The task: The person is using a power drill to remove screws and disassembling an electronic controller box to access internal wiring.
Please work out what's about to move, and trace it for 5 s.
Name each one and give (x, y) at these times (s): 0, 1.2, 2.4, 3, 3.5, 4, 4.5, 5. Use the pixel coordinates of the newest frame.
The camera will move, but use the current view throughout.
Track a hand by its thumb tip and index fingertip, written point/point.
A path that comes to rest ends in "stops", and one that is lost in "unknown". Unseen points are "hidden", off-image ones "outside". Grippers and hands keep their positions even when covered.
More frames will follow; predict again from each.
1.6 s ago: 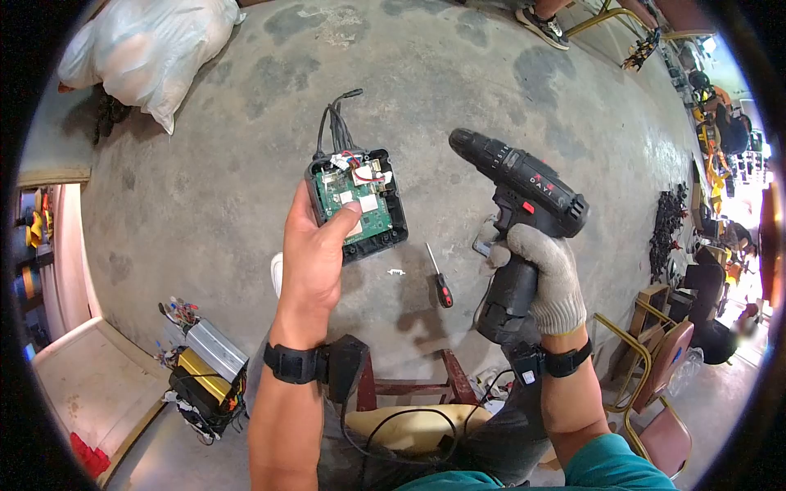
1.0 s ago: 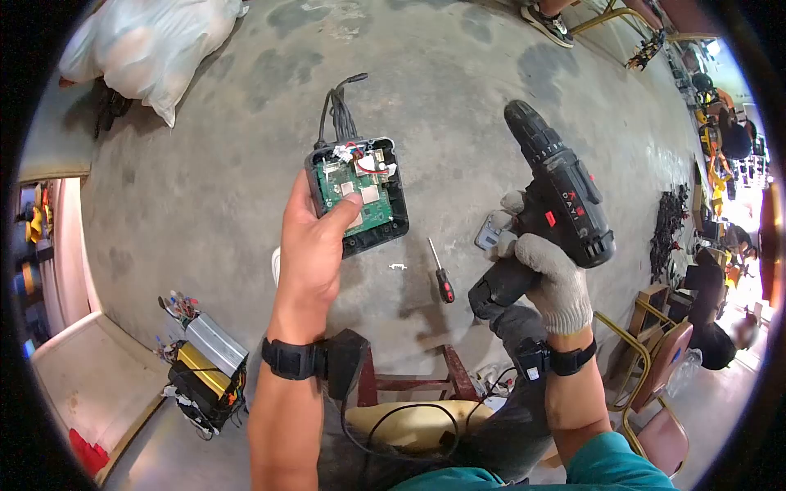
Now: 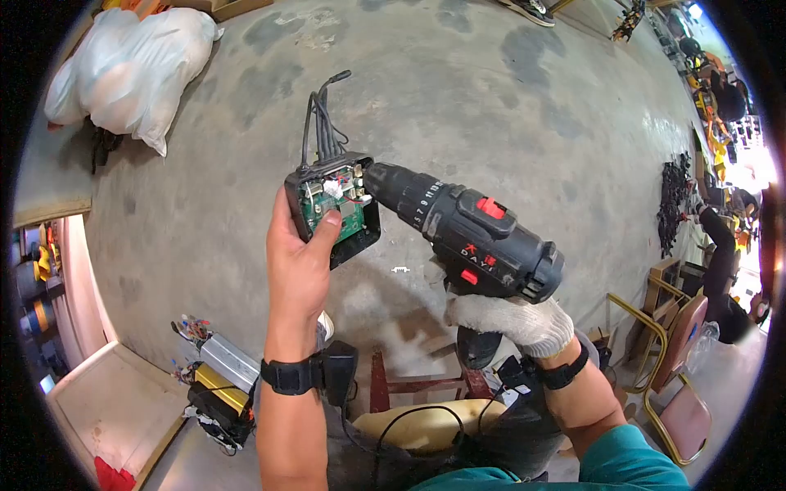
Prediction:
black cordless power drill: (479, 238) (473, 242) (470, 248) (475, 244) (472, 247) (472, 250) (471, 252) (466, 257)
right hand: (451, 311)/(445, 272) (448, 311)/(429, 265) (449, 317)/(441, 259) (455, 313)/(442, 262) (454, 315)/(442, 262) (454, 318)/(443, 264) (453, 317)/(446, 263) (470, 301)/(453, 260)

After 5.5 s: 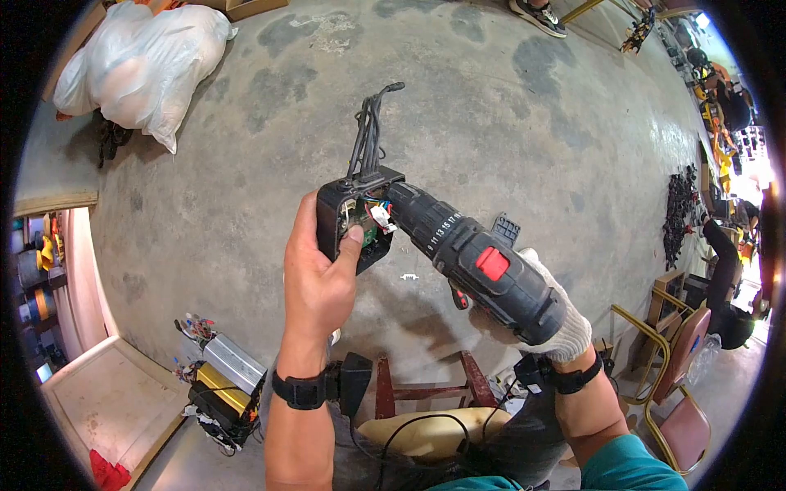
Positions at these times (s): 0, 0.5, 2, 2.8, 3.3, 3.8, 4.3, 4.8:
black cordless power drill: (486, 266) (481, 272) (473, 281) (475, 281) (522, 242) (481, 276) (485, 266) (487, 264)
left hand: (355, 226)/(346, 193) (354, 228)/(345, 195) (352, 232)/(347, 195) (352, 233)/(348, 195) (339, 228)/(327, 189) (359, 231)/(350, 194) stops
right hand: (485, 325)/(465, 277) (471, 321)/(468, 279) (475, 339)/(477, 272) (478, 338)/(473, 269) (490, 313)/(482, 256) (468, 344)/(460, 284) (465, 334)/(461, 279) (467, 328)/(458, 279)

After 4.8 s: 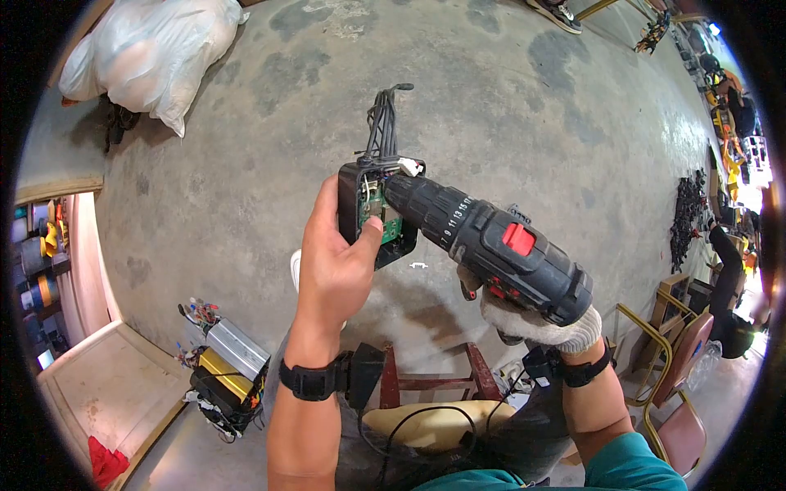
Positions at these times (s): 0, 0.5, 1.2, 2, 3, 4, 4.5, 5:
black cordless power drill: (505, 253) (508, 256) (507, 262) (507, 264) (504, 265) stops
right hand: (482, 318)/(476, 267) (487, 324)/(483, 272) (489, 329)/(490, 264) (492, 332)/(490, 259) (506, 289)/(482, 258) (502, 297)/(483, 258) (494, 305)/(489, 257) (495, 308)/(489, 255)

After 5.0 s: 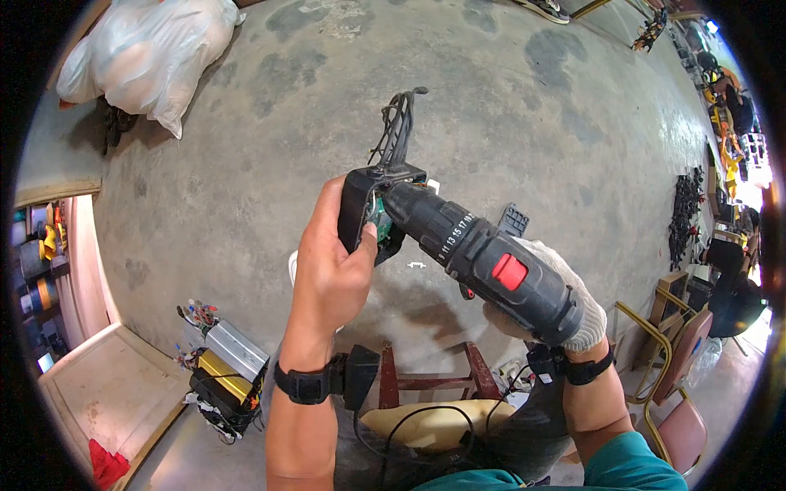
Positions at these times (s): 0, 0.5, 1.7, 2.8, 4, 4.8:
black controller box with green circuit board: (375, 215) (373, 218) (429, 258) (414, 209) (369, 209) (368, 208)
black cordless power drill: (499, 268) (511, 260) (550, 202) (530, 200) (490, 252) (492, 253)
left hand: (372, 224)/(369, 179) (370, 221)/(362, 179) (401, 262)/(414, 205) (400, 208)/(400, 191) (365, 206)/(365, 202) (366, 208)/(362, 208)
right hand: (492, 307)/(485, 254) (494, 313)/(485, 257) (518, 267)/(498, 215) (491, 260)/(480, 217) (472, 324)/(475, 258) (473, 326)/(479, 254)

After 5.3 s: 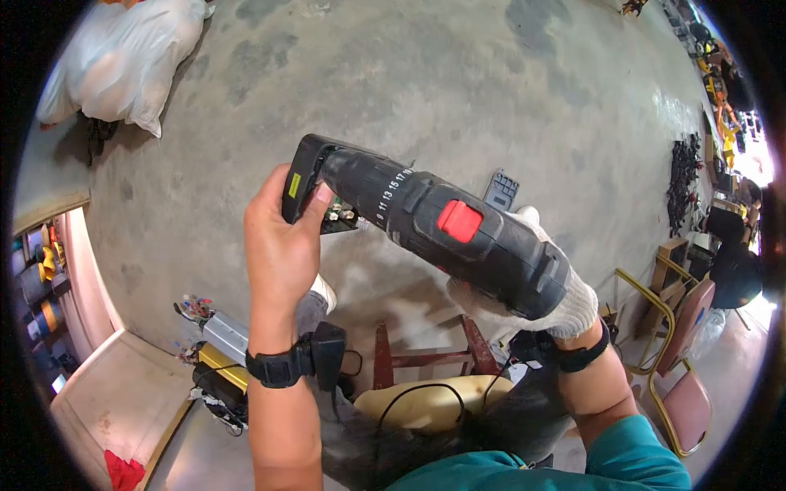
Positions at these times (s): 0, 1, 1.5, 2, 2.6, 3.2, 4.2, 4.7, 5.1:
black cordless power drill: (454, 230) (450, 222) (442, 241) (446, 236) (458, 225) (449, 230) (442, 237) stops
right hand: (459, 302)/(446, 234) (460, 285)/(449, 241) (453, 310)/(445, 248) (458, 305)/(446, 242) (455, 292)/(445, 240) (448, 300)/(438, 239) (452, 305)/(444, 235) (458, 309)/(449, 233) (459, 303)/(453, 229)

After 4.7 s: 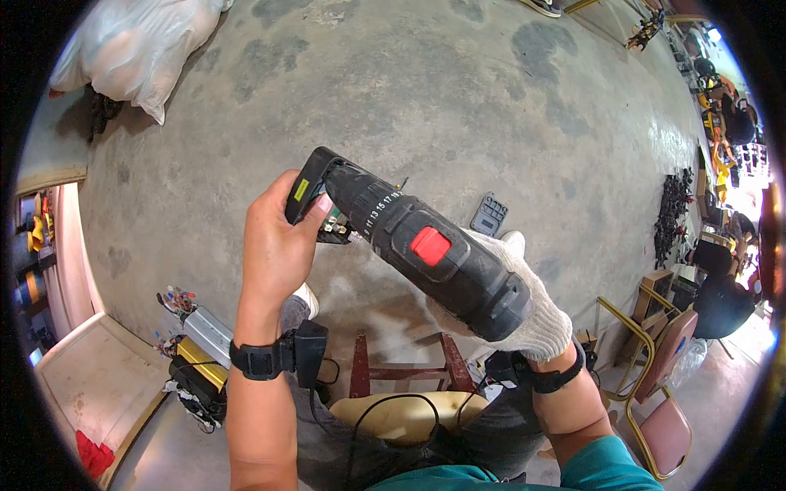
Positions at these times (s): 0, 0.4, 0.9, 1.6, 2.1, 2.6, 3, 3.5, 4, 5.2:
black controller box with green circuit board: (327, 195) (327, 195) (326, 196) (342, 206) (380, 234) (402, 203) (389, 208) (346, 196) (353, 199) (346, 184)
black cordless power drill: (430, 253) (430, 253) (428, 253) (491, 200) (491, 196) (499, 183) (483, 187) (462, 225) (465, 222) (422, 277)
left hand: (325, 198)/(320, 190) (324, 199)/(320, 191) (325, 199)/(320, 190) (328, 201)/(320, 191) (372, 225)/(360, 201) (391, 208)/(399, 198) (379, 198)/(387, 189) (336, 190)/(336, 195) (347, 194)/(348, 196) (337, 191)/(338, 176)
right hand: (439, 322)/(436, 249) (440, 316)/(440, 246) (441, 317)/(438, 250) (461, 278)/(453, 218) (455, 276)/(438, 207) (450, 258)/(443, 189) (443, 270)/(436, 195) (445, 295)/(435, 242) (444, 296)/(436, 238) (440, 331)/(437, 258)

